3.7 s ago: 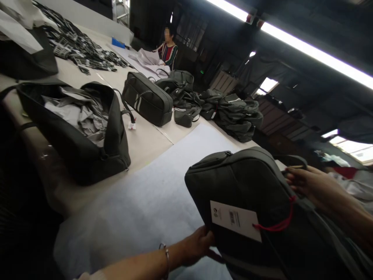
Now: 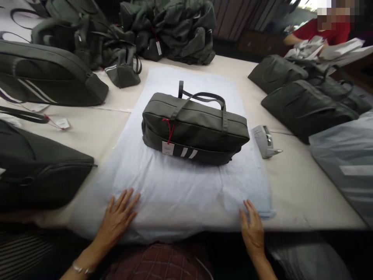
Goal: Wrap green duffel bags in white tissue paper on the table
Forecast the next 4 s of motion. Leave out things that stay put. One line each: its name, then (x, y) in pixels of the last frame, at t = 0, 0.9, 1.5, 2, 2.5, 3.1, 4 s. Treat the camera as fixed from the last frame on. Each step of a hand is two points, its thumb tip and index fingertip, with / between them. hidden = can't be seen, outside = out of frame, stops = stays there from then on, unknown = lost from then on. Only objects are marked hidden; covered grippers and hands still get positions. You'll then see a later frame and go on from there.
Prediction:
green duffel bag with white stripes: (194, 130) (196, 135) (197, 138) (201, 146) (201, 151) (199, 144) (213, 143)
white tissue paper sheet: (184, 179) (184, 206) (193, 221) (181, 196) (157, 147) stops
left hand: (133, 211)/(139, 197) (168, 252)/(170, 242) (185, 257)/(190, 249) unknown
right hand: (242, 213)/(243, 203) (201, 136)/(202, 123) (203, 126)/(206, 125) (210, 133)/(212, 133) (210, 145)/(209, 145) (232, 105)/(228, 111) (241, 97)/(232, 100)

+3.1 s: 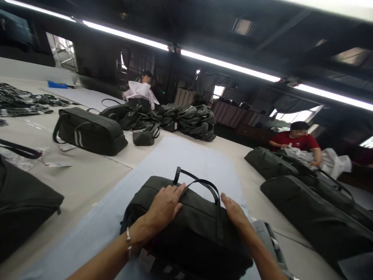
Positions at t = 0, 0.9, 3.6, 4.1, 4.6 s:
green duffel bag with white stripes: (186, 229) (198, 236) (164, 194) stops
white tissue paper sheet: (140, 218) (140, 218) (178, 187) (191, 181) (214, 168)
left hand: (179, 203)/(187, 183) (215, 213)/(212, 215) unknown
right hand: (223, 192)/(221, 196) (224, 191)/(220, 189) (208, 166)/(209, 163) (212, 159)/(211, 160) (224, 161)/(222, 157)

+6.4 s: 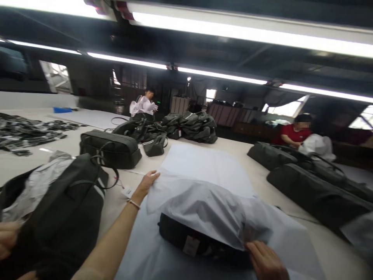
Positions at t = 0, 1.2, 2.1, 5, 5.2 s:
white tissue paper sheet: (213, 210) (217, 219) (207, 235) (203, 222) (201, 217)
left hand: (163, 173)/(163, 173) (227, 233)/(238, 212) (229, 232)/(240, 213) (147, 230)/(147, 232) (142, 187)/(146, 181)
right hand: (254, 253)/(246, 249) (301, 239)/(307, 239) outside (245, 205)/(247, 201) (245, 206)/(248, 204)

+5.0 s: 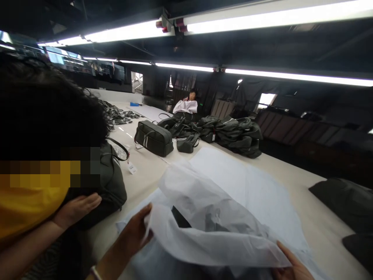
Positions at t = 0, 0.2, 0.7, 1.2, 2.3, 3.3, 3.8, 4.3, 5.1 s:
white tissue paper sheet: (207, 229) (209, 226) (208, 221) (219, 229) (213, 219) (208, 214) (221, 223) (234, 234) (246, 233)
left hand: (156, 205)/(156, 207) (162, 171)/(167, 167) (208, 207)/(209, 193) (215, 188)/(213, 188) (262, 226)/(259, 222) outside/(283, 254) outside/(280, 251) (271, 278)/(280, 251) outside/(286, 254)
right hand: (271, 245)/(277, 241) (270, 246)/(278, 246) (271, 242)/(278, 246) (287, 248)/(284, 250) (279, 241)/(284, 218) (273, 227)/(276, 230) unknown

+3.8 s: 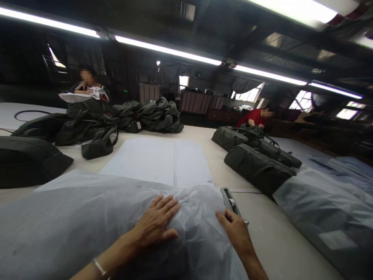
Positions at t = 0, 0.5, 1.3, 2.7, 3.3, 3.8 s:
white tissue paper sheet: (122, 229) (133, 233) (142, 222) (163, 213) (153, 222) (146, 221)
left hand: (178, 239)/(181, 207) (175, 238)/(181, 207) (177, 244)/(183, 207) (168, 237)/(175, 205) (176, 231)/(181, 203) (182, 231)/(181, 203)

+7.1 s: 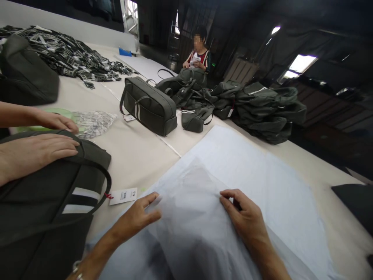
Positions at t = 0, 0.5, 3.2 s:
white tissue paper sheet: (192, 222) (208, 241) outside
left hand: (159, 205)/(158, 209) outside/(248, 255) (248, 261)/(240, 247)
right hand: (222, 197)/(221, 196) (224, 190)/(222, 187) unknown

